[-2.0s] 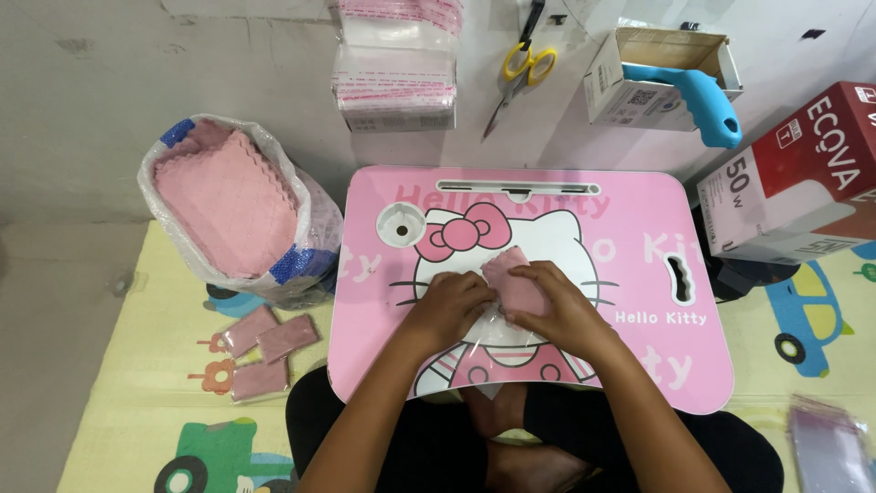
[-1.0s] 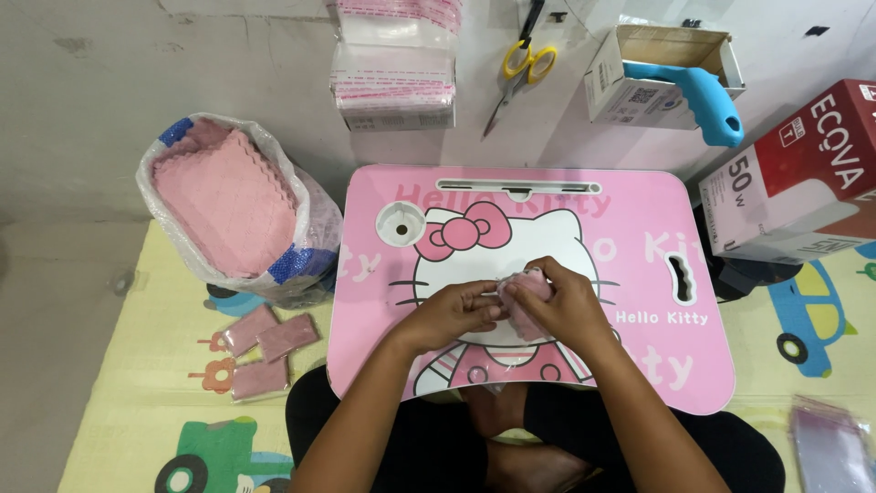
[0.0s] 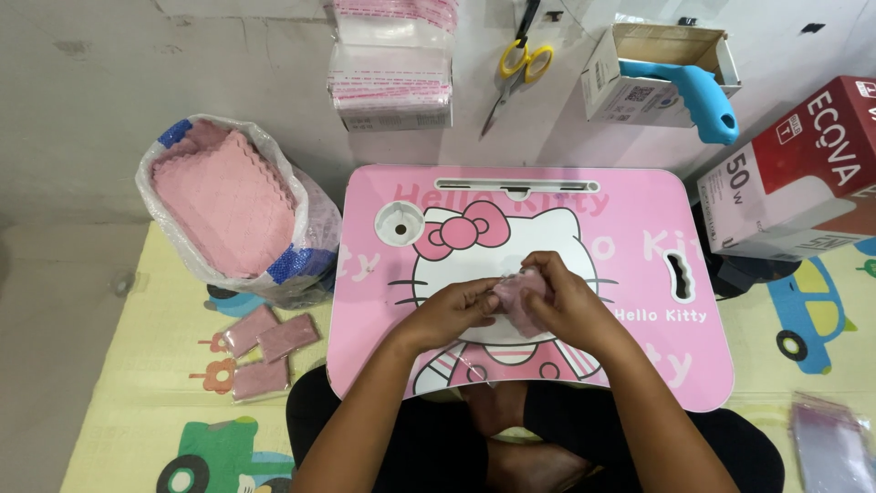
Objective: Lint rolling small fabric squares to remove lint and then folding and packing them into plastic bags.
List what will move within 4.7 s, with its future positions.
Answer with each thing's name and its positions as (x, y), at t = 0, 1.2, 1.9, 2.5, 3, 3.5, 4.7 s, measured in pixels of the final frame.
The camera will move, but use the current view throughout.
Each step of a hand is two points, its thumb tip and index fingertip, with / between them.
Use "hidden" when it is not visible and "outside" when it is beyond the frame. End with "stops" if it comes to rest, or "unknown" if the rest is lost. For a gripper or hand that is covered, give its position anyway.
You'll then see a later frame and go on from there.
folded pink fabric square: (521, 297) (505, 316) (512, 281) (511, 288) (512, 284) stops
small clear plastic bag: (511, 322) (503, 310) (512, 274) (511, 278) (512, 273) stops
left hand: (502, 298)/(512, 279) (500, 282)/(515, 263) (490, 264)/(490, 250) (488, 266)/(489, 250) (486, 260)/(488, 240) (496, 264)/(488, 237) (491, 258)/(492, 253)
right hand: (535, 302)/(528, 270) (512, 307)/(511, 293) (541, 262)/(559, 221) (537, 272)/(559, 227) (538, 269)/(559, 224) (548, 262)/(569, 221) (545, 263)/(561, 227)

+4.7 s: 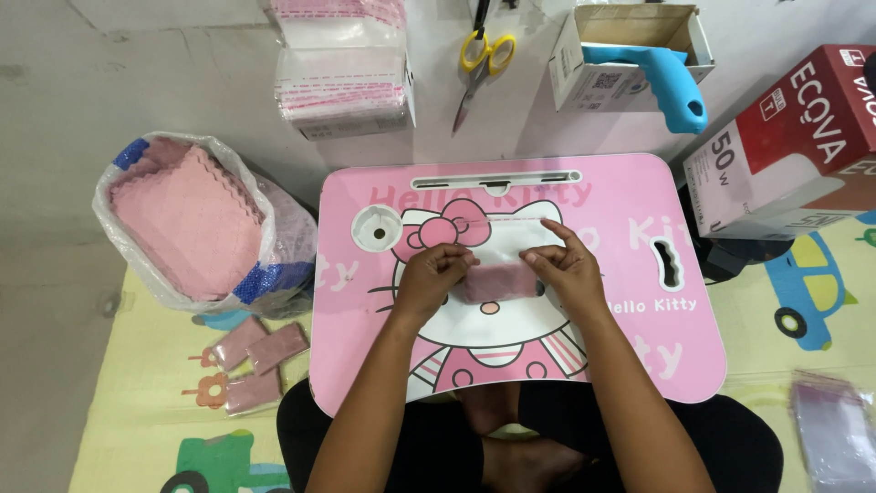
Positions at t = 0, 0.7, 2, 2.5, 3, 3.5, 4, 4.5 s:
folded pink fabric square: (498, 282) (495, 277) (498, 272) (500, 268) (498, 268) (504, 259) (506, 255) (502, 261)
left hand: (471, 259)/(473, 252) (456, 258)/(463, 244) (470, 270)/(469, 247) (466, 260)/(462, 244) (463, 259)/(460, 244) (464, 260)/(461, 245) (461, 250)/(486, 270) (465, 270)/(468, 252)
right hand: (527, 259)/(542, 221) (533, 261)/(534, 235) (526, 272)/(529, 240) (525, 270)/(522, 250) (524, 278)/(524, 251) (533, 263)/(534, 249) (536, 269)/(537, 260) (546, 256)/(555, 219)

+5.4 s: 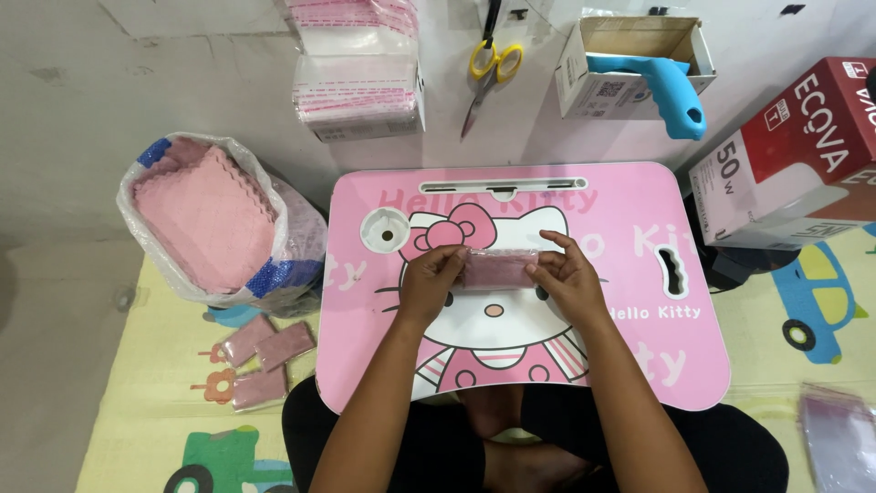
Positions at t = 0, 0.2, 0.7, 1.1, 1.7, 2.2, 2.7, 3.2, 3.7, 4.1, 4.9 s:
folded pink fabric square: (500, 270) (503, 267) (503, 263) (462, 274) (223, 350) (260, 364) stops
small clear plastic bag: (500, 268) (503, 266) (503, 261) (462, 273) (220, 352) (260, 364) stops
grey and pink fabric square: (205, 220) (205, 220) (205, 220) (205, 220) (205, 220) (205, 220) (204, 215) (219, 208) (214, 216) (226, 243) (525, 322)
left hand: (461, 254)/(468, 246) (475, 269)/(471, 243) (469, 269)/(471, 252) (419, 295)/(419, 276) (212, 375)/(210, 365) (219, 377)/(210, 374) (244, 276)/(245, 273) (237, 288)/(252, 284) (233, 280)/(243, 271) (168, 247)/(177, 225) (468, 258)/(475, 270)
right hand: (531, 271)/(541, 234) (534, 269)/(545, 233) (538, 264)/(551, 231) (493, 263)/(500, 231) (322, 345)/(313, 310) (333, 344)/(322, 315) (258, 251)/(240, 241) (296, 284)/(283, 262) (271, 252)/(272, 253) (257, 205)/(236, 191) (570, 253)/(566, 246)

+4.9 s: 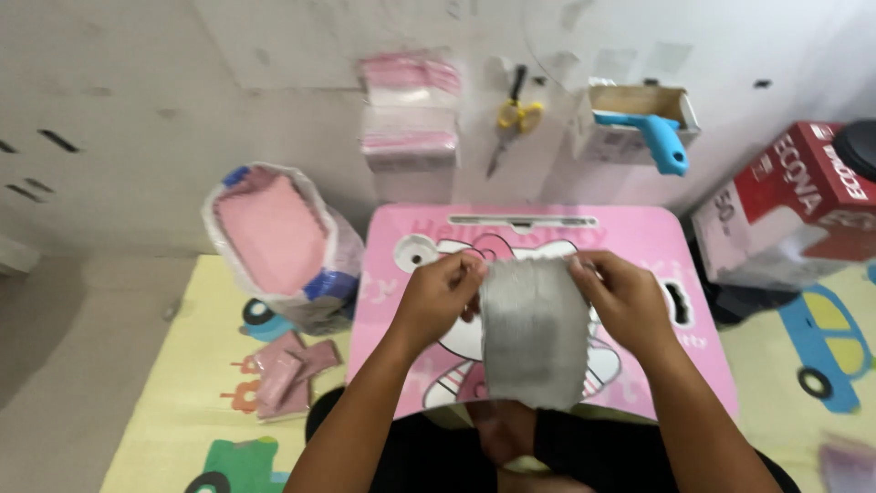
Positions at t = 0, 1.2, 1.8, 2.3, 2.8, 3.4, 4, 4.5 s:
grey and pink fabric square: (532, 331) (534, 298) stops
blue lint roller: (652, 131) (652, 131) (652, 131) (652, 131) (697, 94) (624, 189) (561, 275) (555, 260)
left hand: (480, 268)/(486, 280) (495, 284)/(497, 264) (497, 290)/(498, 256) stops
right hand: (577, 267)/(573, 260) (552, 304)/(551, 269) (554, 304)/(553, 269) (577, 269)/(587, 230) (713, 82)/(720, 63) (619, 255)/(638, 202) (568, 320)/(570, 284) (566, 303)/(563, 271)

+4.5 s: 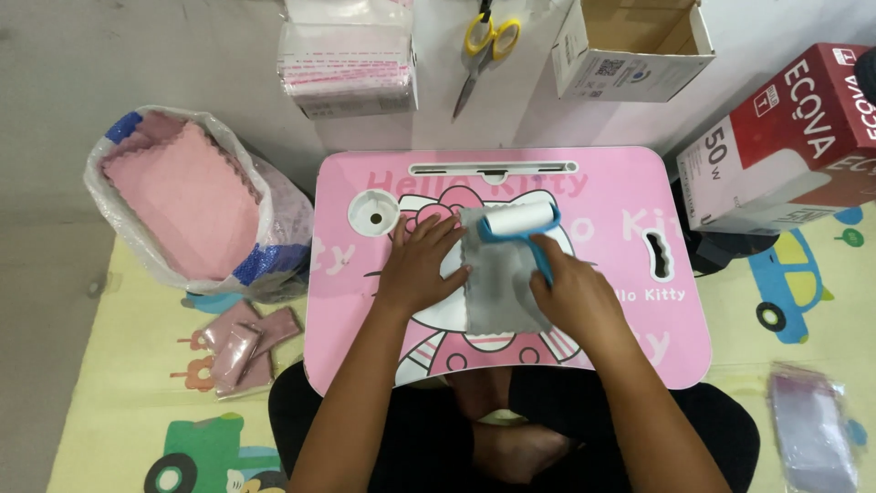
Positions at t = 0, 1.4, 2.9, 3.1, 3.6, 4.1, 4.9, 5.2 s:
blue lint roller: (526, 234) (518, 279) (558, 308) (546, 304) (524, 307) (535, 309) (513, 302) (586, 285)
left hand: (469, 268)/(464, 231) (461, 256)/(463, 231) (467, 261)/(466, 232) (467, 261)/(465, 233) (457, 247)/(463, 232) (469, 261)/(465, 234) (470, 259)/(479, 238) (488, 280)/(475, 237)
right hand: (537, 279)/(534, 244) (533, 324)/(529, 288) (589, 324)/(580, 298) (572, 318)/(563, 295) (553, 319)/(544, 300) (566, 325)/(557, 301) (540, 308)/(523, 288) (617, 301)/(603, 274)

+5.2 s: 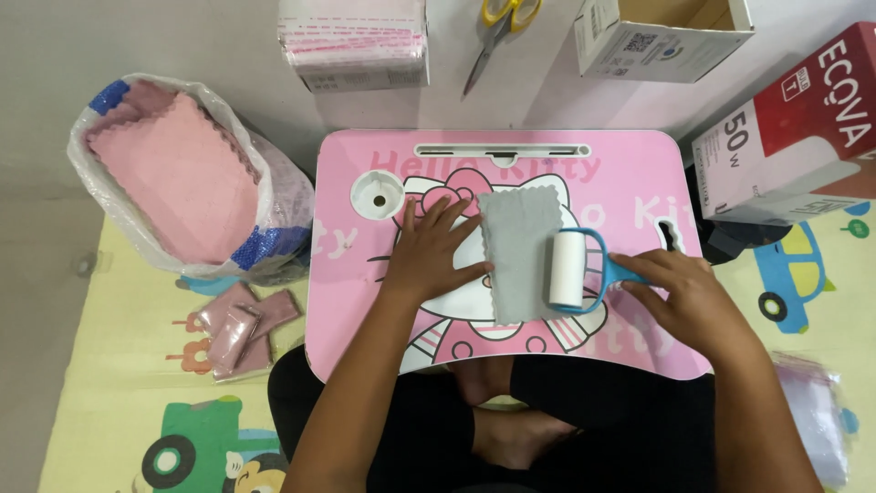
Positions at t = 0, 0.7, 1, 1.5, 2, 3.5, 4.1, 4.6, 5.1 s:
blue lint roller: (593, 271) (582, 252) (572, 269) (499, 259) (569, 236) (489, 205) (521, 202) (555, 205) (512, 245)
left hand: (493, 265)/(480, 221) (498, 276)/(486, 217) (478, 279)/(471, 218) (457, 240)/(465, 208) (467, 261)/(462, 211) (469, 260)/(445, 192) (465, 258)/(449, 193) (461, 256)/(464, 216) (448, 235)/(453, 203)
right hand: (625, 288)/(612, 261) (612, 279)/(608, 240) (602, 291)/(591, 253) (528, 267)/(507, 244) (601, 245)/(586, 224) (520, 205)/(504, 193) (550, 206)/(536, 191) (586, 211)/(573, 196) (544, 248)/(524, 233)

